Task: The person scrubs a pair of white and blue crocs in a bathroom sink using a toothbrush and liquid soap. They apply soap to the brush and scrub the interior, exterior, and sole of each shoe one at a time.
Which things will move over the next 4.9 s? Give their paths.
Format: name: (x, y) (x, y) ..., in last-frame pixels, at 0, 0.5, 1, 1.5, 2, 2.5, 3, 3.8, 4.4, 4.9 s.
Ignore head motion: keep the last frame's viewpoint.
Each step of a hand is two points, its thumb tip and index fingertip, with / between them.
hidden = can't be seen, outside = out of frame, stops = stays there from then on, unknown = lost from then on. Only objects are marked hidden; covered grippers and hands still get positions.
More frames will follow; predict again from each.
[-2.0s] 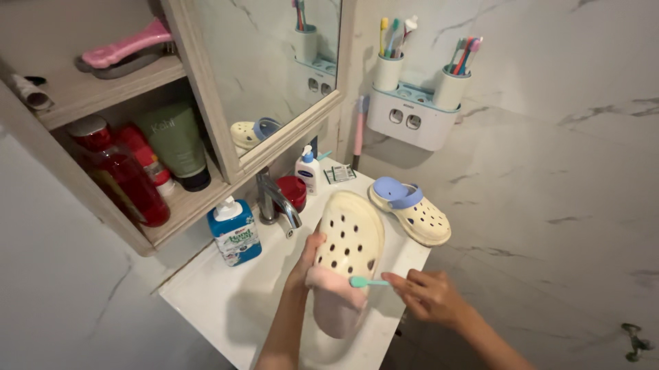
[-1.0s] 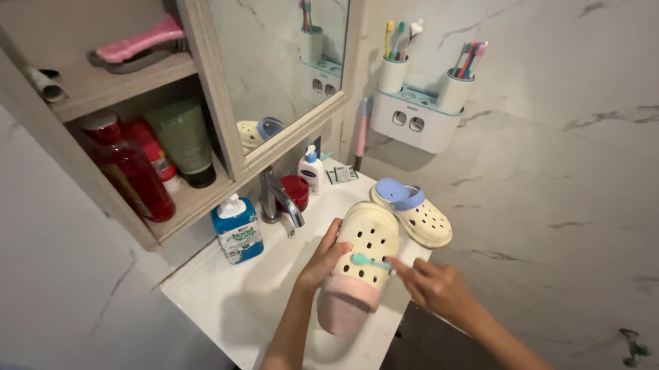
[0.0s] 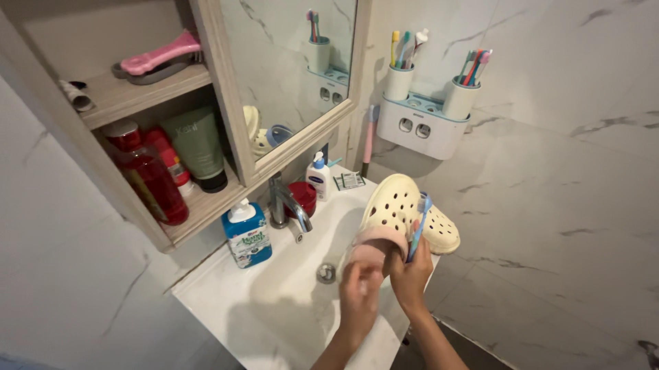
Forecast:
cream clog with pink strap: (383, 228) (352, 238) (357, 240) (351, 250) (348, 247) (353, 244) (357, 246) (366, 242) (368, 241) (363, 237)
teal and blue toothbrush: (418, 230) (379, 249) (368, 259) (389, 238) (389, 243) (393, 239) (394, 237) (411, 222) (412, 218) (400, 244)
left hand: (374, 268)/(374, 265) (323, 238)/(353, 223) (338, 239)/(366, 229) (380, 275)/(377, 267) (377, 272)/(376, 274) (373, 266)/(371, 264) (374, 269)/(381, 263) (366, 262)/(372, 231) (360, 260)/(370, 232) (349, 249)/(364, 226)
right hand: (395, 250)/(413, 224) (394, 268)/(387, 242) (395, 270)/(387, 253) (406, 269)/(396, 243) (413, 273)/(399, 247) (406, 258)/(402, 239) (415, 249)/(412, 229) (420, 246)/(421, 228) (414, 252)/(416, 233) (409, 259)/(406, 241)

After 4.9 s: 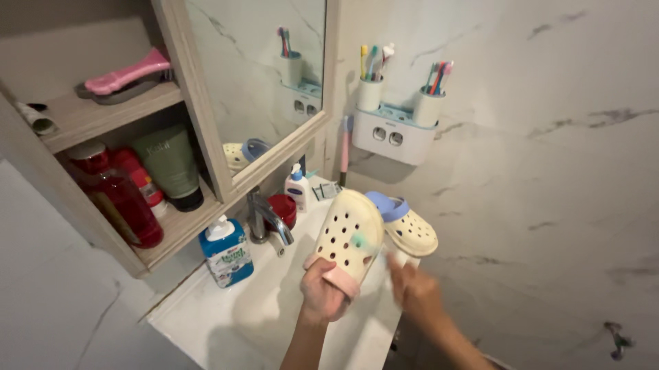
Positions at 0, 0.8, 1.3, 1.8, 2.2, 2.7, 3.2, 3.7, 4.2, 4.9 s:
cream clog with pink strap: (345, 249) (350, 254) (345, 255) (353, 258) (344, 250) (346, 251) (345, 264) (349, 263) (348, 270) (337, 277)
teal and blue toothbrush: (381, 253) (390, 236) (391, 252) (393, 245) (381, 287) (386, 255) (376, 302) (392, 243) (406, 286) (415, 248)
left hand: (331, 263)/(345, 238) (325, 259)/(345, 237) (315, 247)/(341, 233) (320, 239)/(346, 230) (309, 235)/(341, 225) (306, 234)/(339, 223) (308, 248)/(341, 238) (317, 267)/(340, 252) (349, 296)/(351, 289) (364, 298)/(364, 290)
right hand: (391, 267)/(387, 250) (399, 263)/(400, 262) (405, 259)/(399, 242) (405, 265)/(398, 250) (397, 283)/(391, 267) (390, 280)/(388, 267) (391, 290)/(388, 278) (396, 284)/(401, 266) (406, 285)/(410, 269) (411, 282)/(418, 255)

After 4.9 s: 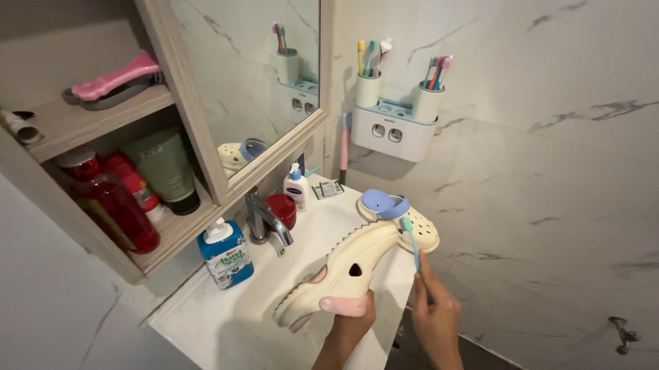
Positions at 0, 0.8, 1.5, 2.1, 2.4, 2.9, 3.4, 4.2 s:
cream clog with pink strap: (338, 276) (345, 273) (339, 268) (338, 267) (337, 264) (343, 258) (348, 254) (350, 256)
teal and blue toothbrush: (415, 248) (366, 277) (362, 280) (363, 285) (382, 270) (386, 263) (368, 283) (367, 285)
left hand: (365, 297)/(365, 289) (376, 285)/(379, 265) (366, 276)/(369, 249) (365, 280)/(365, 256) (366, 288)/(365, 288) (360, 287)/(360, 292) (348, 280)/(348, 255) (325, 253)/(343, 240)
right hand: (411, 282)/(418, 254) (398, 297)/(392, 272) (404, 294)/(397, 272) (405, 296)/(395, 275) (403, 289)/(396, 271) (407, 282)/(402, 263) (393, 284)/(387, 266) (398, 289)/(389, 270)

